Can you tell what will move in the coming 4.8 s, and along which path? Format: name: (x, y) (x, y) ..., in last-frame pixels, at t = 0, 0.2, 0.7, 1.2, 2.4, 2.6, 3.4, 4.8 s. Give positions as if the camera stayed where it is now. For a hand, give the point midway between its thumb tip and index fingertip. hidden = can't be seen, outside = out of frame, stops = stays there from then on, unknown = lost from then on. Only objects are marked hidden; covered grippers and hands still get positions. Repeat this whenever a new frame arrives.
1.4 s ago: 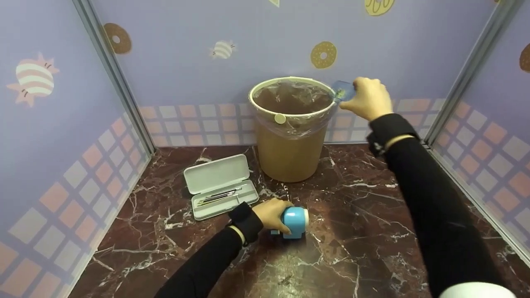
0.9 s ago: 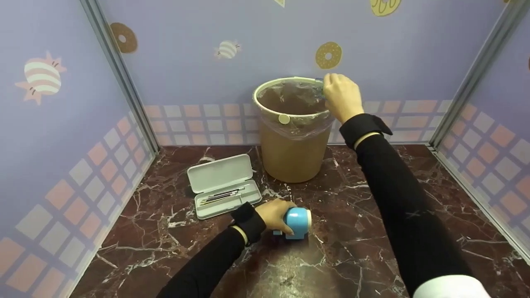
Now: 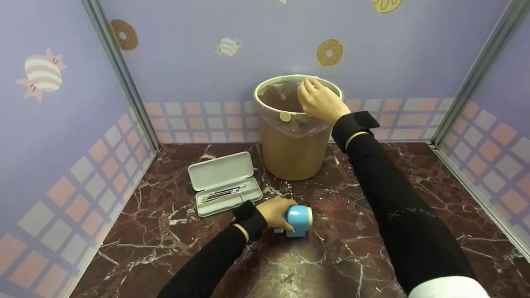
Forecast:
clear plastic shavings drawer: hidden hidden (309, 88) (319, 92) (330, 189) (329, 208) (320, 230) hidden
right hand: (300, 86) (300, 87) (312, 78) (323, 90) (334, 187) (332, 206) (318, 221) (301, 223)

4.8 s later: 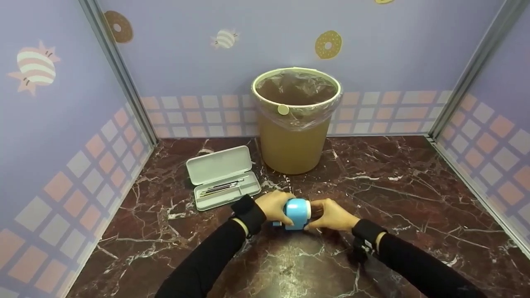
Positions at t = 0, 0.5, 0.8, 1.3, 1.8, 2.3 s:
blue pencil sharpener: (297, 213) (297, 212) (297, 213) (299, 207) (343, 180) hidden
left hand: (291, 210) (291, 211) (291, 211) (291, 201) (262, 169) unknown
right hand: (299, 216) (298, 216) (297, 216) (300, 210) (342, 187) unknown

